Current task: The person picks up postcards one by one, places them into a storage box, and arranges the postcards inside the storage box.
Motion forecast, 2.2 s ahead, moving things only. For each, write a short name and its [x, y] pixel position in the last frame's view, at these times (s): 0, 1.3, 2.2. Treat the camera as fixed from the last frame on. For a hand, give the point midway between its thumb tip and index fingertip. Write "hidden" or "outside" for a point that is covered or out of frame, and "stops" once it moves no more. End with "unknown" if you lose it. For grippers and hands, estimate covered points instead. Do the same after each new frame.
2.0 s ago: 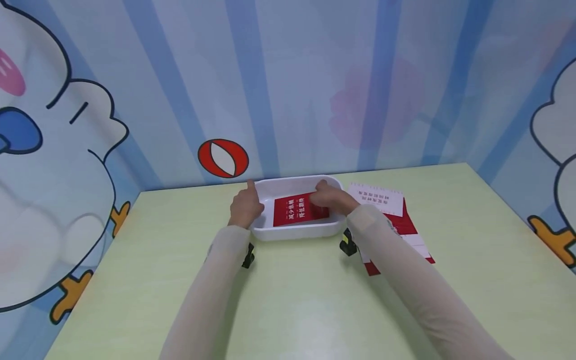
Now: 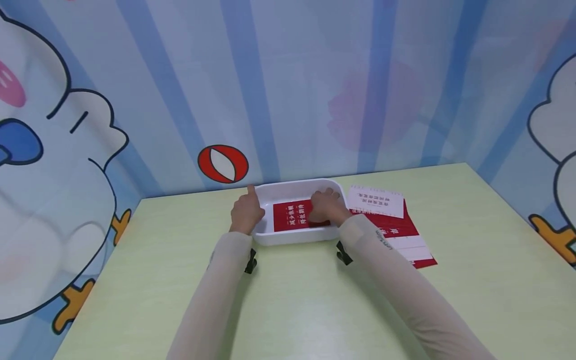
right hand: [311, 208] [328, 175] [357, 182]

